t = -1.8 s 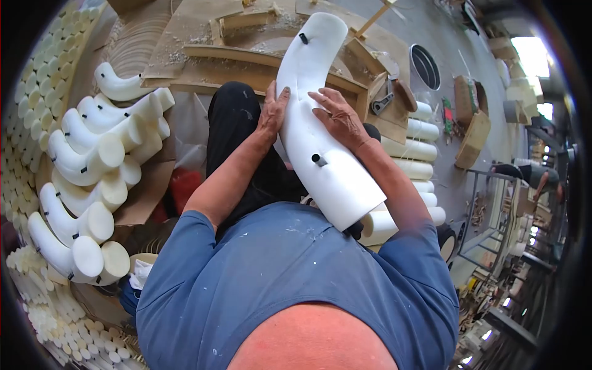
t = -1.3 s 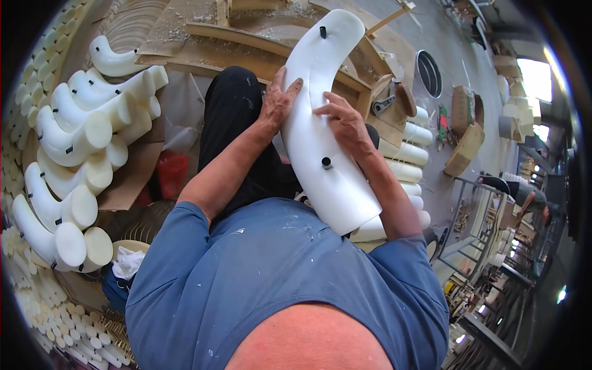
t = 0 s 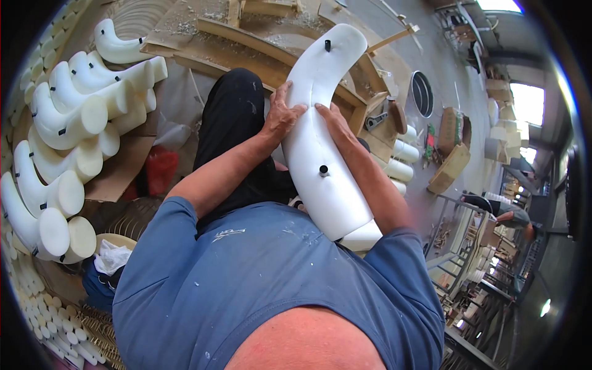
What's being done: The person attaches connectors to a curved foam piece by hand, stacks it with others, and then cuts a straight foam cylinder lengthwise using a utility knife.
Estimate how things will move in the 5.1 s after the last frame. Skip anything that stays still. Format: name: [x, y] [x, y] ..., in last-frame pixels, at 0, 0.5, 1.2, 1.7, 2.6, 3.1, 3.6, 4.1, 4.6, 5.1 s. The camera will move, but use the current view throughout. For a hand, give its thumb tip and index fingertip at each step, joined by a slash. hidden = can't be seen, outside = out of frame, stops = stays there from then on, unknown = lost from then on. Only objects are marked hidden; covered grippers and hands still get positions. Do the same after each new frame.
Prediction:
curved white foam piece with black connectors: [310, 129] [307, 131] [309, 131] [319, 126] [302, 143] [303, 141] [300, 138] [299, 145] [295, 140] [289, 156]
left hand: [305, 106]/[288, 81] [303, 104]/[287, 83] [305, 137]/[297, 130] [319, 141]/[297, 129] [304, 74]/[285, 61] [304, 71]/[286, 60] [307, 73]/[293, 61] [286, 83]/[280, 77] [277, 51]/[268, 42] [285, 67]/[290, 57]
right hand: [317, 106]/[321, 104] [313, 105]/[319, 103] [321, 131]/[319, 128] [338, 136]/[331, 122] [317, 77]/[329, 77] [323, 74]/[328, 75] [312, 74]/[320, 72] [317, 98]/[320, 94] [320, 90]/[293, 100] [312, 86]/[312, 81]

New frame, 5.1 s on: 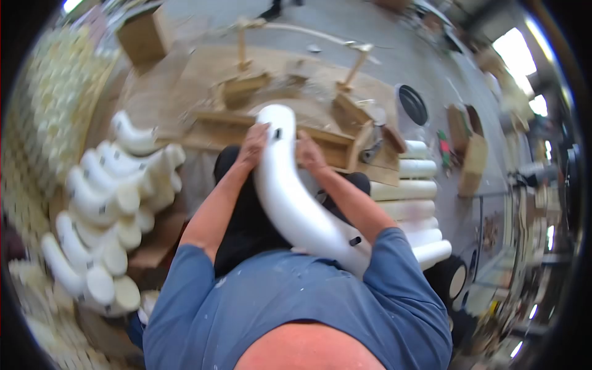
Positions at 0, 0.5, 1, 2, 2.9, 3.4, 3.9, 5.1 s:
curved white foam piece with black connectors: [291, 208] [297, 203] [296, 203] [293, 199] [298, 199] [299, 195] [291, 203] [299, 207]
left hand: [265, 134]/[268, 124] [279, 119]/[276, 110] [279, 117]/[280, 105] [291, 116]/[292, 105] [290, 122]/[292, 115] [289, 132]/[292, 121] [255, 133]/[255, 125] [255, 156]/[248, 147]
right hand: [292, 142]/[294, 138] [295, 139]/[309, 136] [304, 124]/[307, 115] [297, 123]/[301, 108] [290, 124]/[281, 118] [298, 132]/[298, 123] [316, 143]/[315, 135] [343, 174]/[347, 174]

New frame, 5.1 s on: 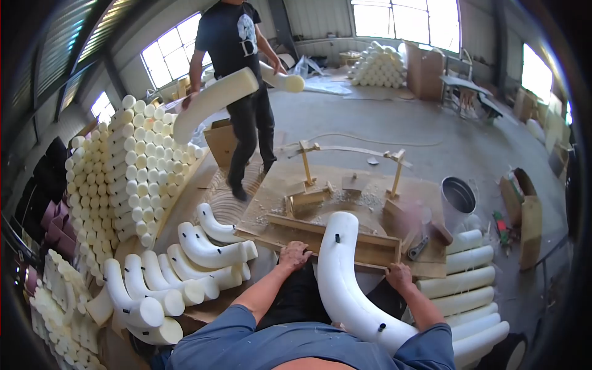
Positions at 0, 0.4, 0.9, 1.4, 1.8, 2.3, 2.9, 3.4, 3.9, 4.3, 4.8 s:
left hand: [311, 254]/[307, 247] [311, 252]/[306, 246] [308, 252]/[303, 244] [184, 104]/[180, 104] [250, 182]/[250, 170] [313, 250]/[311, 245] stops

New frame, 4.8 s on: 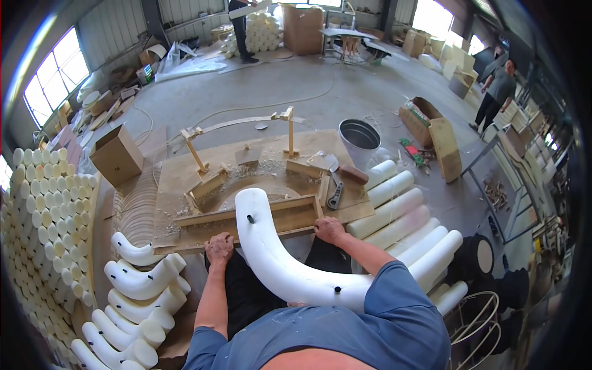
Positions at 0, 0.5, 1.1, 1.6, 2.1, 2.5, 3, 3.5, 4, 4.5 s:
curved white foam piece with black connectors: [279, 271] [279, 271] [279, 271] [282, 273] [285, 273] [282, 269] [270, 258] [273, 261] stops
left hand: [231, 237]/[229, 236] [231, 236]/[229, 235] [231, 236]/[228, 233] [232, 218]/[227, 215] [239, 225]/[232, 221] [232, 224]/[231, 220] [237, 228]/[234, 218] [243, 230]/[245, 224] [245, 230]/[244, 225] [243, 226]/[243, 224]
right hand: [315, 226]/[318, 227] [316, 226]/[318, 227] [316, 226]/[319, 228] [277, 209]/[278, 207] [261, 214]/[266, 217] [261, 209]/[261, 219] [256, 198]/[262, 201] [259, 219]/[268, 221] [258, 221]/[273, 220] [258, 214]/[267, 218]

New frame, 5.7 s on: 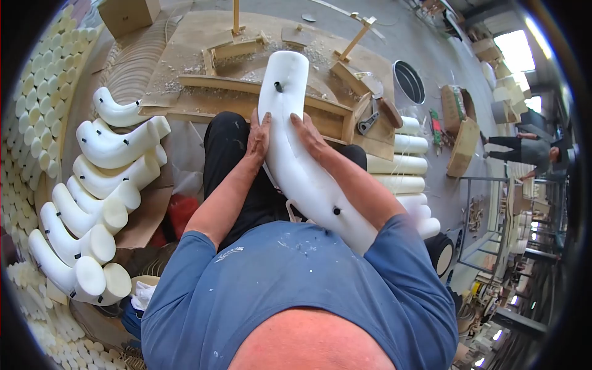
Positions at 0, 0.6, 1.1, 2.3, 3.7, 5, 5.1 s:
curved white foam piece with black connectors: [296, 162] [290, 161] [290, 166] [282, 144] [274, 111] [86, 133] [59, 155]
left hand: [266, 112]/[260, 107] [268, 115]/[258, 107] [267, 121]/[258, 111] [268, 113]/[250, 108] [274, 124]/[275, 108] [112, 164]/[100, 142] [86, 184]/[78, 171]
right hand: [292, 112]/[296, 113] [287, 114]/[296, 113] [289, 108]/[295, 110] [286, 110]/[286, 116] [283, 108]/[281, 117] [166, 99]/[177, 77] [208, 91]/[217, 76]

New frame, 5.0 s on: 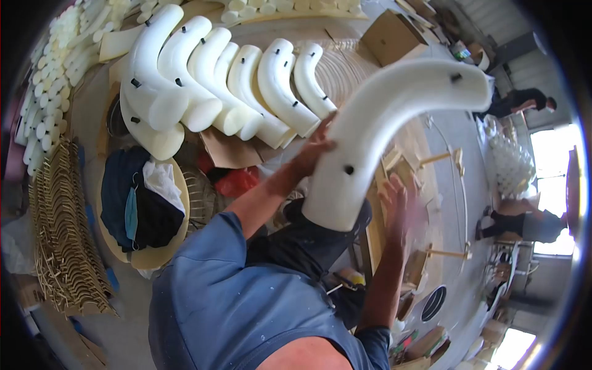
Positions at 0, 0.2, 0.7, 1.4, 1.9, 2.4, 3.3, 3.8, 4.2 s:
curved white foam piece with black connectors: [370, 116] [317, 61] [257, 67] [281, 85] stops
straight white foam cylinder: outside outside outside outside outside [332, 369] [434, 286] [392, 287] [402, 290]
left hand: [335, 142]/[337, 111] [288, 97]/[288, 78] [252, 83]/[243, 89] [361, 133]/[359, 126] [376, 220]/[383, 211] [373, 224]/[378, 214] [451, 168]/[439, 142] [376, 193]/[380, 166] [378, 195]/[383, 169]
right hand: [404, 188]/[407, 175] [402, 202]/[405, 195] [400, 248]/[401, 247] [379, 336]/[377, 334] [308, 361]/[296, 369] [324, 355]/[310, 360] [382, 341]/[410, 343] [376, 340]/[388, 342] [387, 346]/[393, 348]

